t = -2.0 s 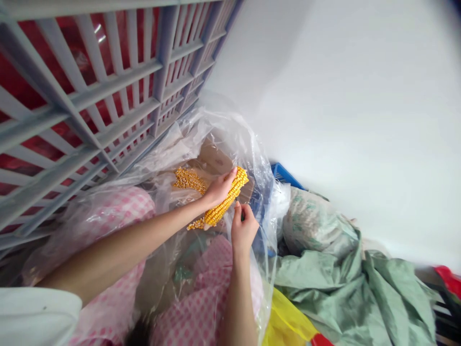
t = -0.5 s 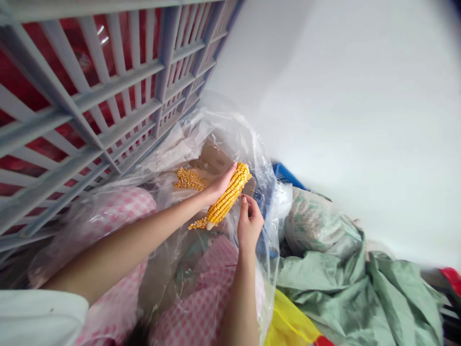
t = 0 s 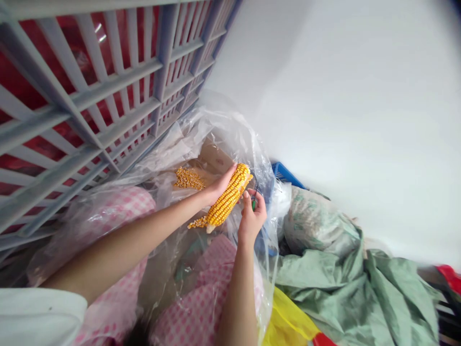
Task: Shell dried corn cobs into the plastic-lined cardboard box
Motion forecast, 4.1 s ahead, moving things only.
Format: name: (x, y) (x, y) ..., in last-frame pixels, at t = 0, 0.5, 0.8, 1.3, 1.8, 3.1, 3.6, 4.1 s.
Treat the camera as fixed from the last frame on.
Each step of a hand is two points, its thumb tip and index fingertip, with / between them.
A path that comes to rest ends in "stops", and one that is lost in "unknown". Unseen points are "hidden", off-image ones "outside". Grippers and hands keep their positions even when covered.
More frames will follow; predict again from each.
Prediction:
yellow dried corn cob: (229, 197) (230, 199) (237, 193) (227, 200) (227, 200) (229, 201) (234, 198) (233, 198)
left hand: (237, 163)/(249, 182) (245, 174)/(245, 185) (252, 191)/(244, 188) (242, 168)/(253, 187) (245, 169)/(249, 189) (247, 172)/(254, 193) (252, 182)/(245, 191) (250, 186)/(245, 192)
right hand: (248, 195)/(248, 193) (246, 194)/(245, 201) (243, 195)/(246, 211) (245, 194)/(244, 197) (244, 197)/(242, 198) (254, 195)/(252, 197) (252, 197)/(251, 205) unknown

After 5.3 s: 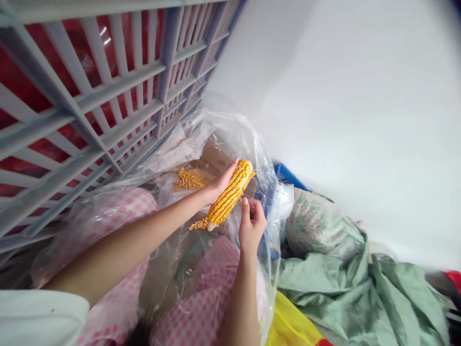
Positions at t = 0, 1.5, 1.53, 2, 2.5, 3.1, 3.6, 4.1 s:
yellow dried corn cob: (231, 194) (229, 197) (228, 195) (229, 188) (226, 182) (228, 188) (227, 192) (228, 185)
small green-handled screwdriver: (249, 207) (243, 211) (246, 211) (246, 211) (242, 213) (242, 210) (239, 211) (238, 213)
left hand: (238, 160)/(246, 181) (226, 164)/(236, 181) (225, 162)/(236, 180) (226, 155)/(240, 174) (217, 152)/(232, 167) (232, 157)/(241, 177) (234, 164)/(240, 179) (221, 157)/(233, 173)
right hand: (246, 202)/(242, 206) (242, 202)/(239, 214) (243, 202)/(241, 214) (242, 204)/(241, 215) (237, 206)/(234, 214) (239, 207)/(240, 219) (236, 209)/(238, 222) (236, 204)/(233, 215)

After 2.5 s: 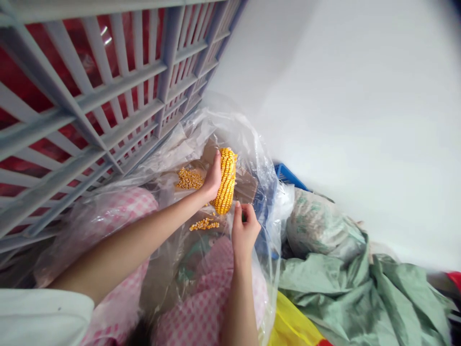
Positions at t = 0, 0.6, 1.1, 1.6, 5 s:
yellow dried corn cob: (226, 182) (229, 187) (228, 192) (229, 185) (233, 185)
small green-handled screwdriver: (243, 213) (243, 210) (240, 211) (239, 213) (237, 205)
left hand: (217, 151)/(232, 166) (233, 157)/(241, 177) (235, 163)/(240, 179) (222, 157)/(234, 173) (237, 163)/(238, 173)
right hand: (238, 206)/(234, 214) (239, 207)/(240, 219) (236, 209)/(239, 222) (236, 204)/(233, 215) (238, 204)/(234, 215)

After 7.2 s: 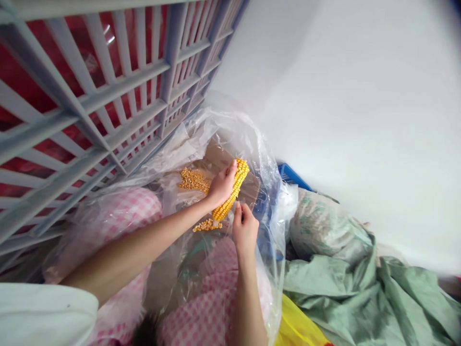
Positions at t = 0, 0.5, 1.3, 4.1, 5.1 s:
yellow dried corn cob: (231, 190) (229, 203) (235, 192) (226, 193) (241, 195)
small green-handled screwdriver: (241, 211) (239, 205) (247, 211) (250, 197) (264, 196)
left hand: (236, 164)/(237, 178) (238, 169)/(244, 190) (241, 158)/(253, 182) (226, 166)/(239, 178) (251, 162)/(254, 183)
right hand: (238, 205)/(236, 218) (239, 209)/(238, 220) (248, 213)/(242, 213) (252, 196)/(245, 194) (274, 192)/(262, 196)

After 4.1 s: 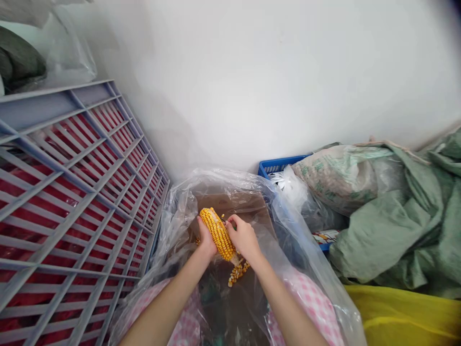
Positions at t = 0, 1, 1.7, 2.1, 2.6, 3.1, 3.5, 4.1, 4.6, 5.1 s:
yellow dried corn cob: (218, 235) (220, 230) (217, 223) (219, 223) (219, 223) (224, 221) stops
small green-handled screwdriver: (230, 224) (235, 215) hidden hidden hidden hidden hidden hidden hidden hidden
left hand: (201, 217)/(219, 215) (207, 203)/(224, 212) unknown
right hand: (229, 222)/(227, 225) (238, 206)/(237, 216) (215, 227)/(222, 215) (217, 225)/(222, 214) (218, 222)/(222, 215) (222, 221)/(226, 214) (223, 226)/(227, 217) (223, 220)/(226, 214) (223, 221)/(225, 216) (221, 222)/(224, 218)

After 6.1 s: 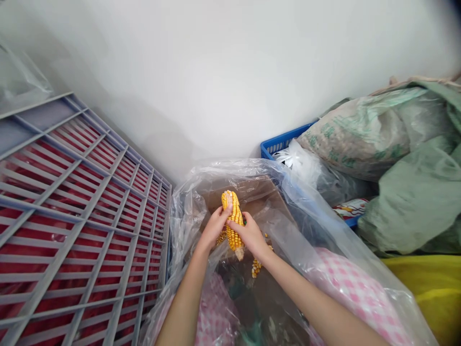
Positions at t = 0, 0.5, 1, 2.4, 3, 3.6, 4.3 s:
right hand: (229, 222)/(234, 217) (231, 220)/(237, 210) (225, 230)/(230, 220) (225, 249)/(232, 236) stops

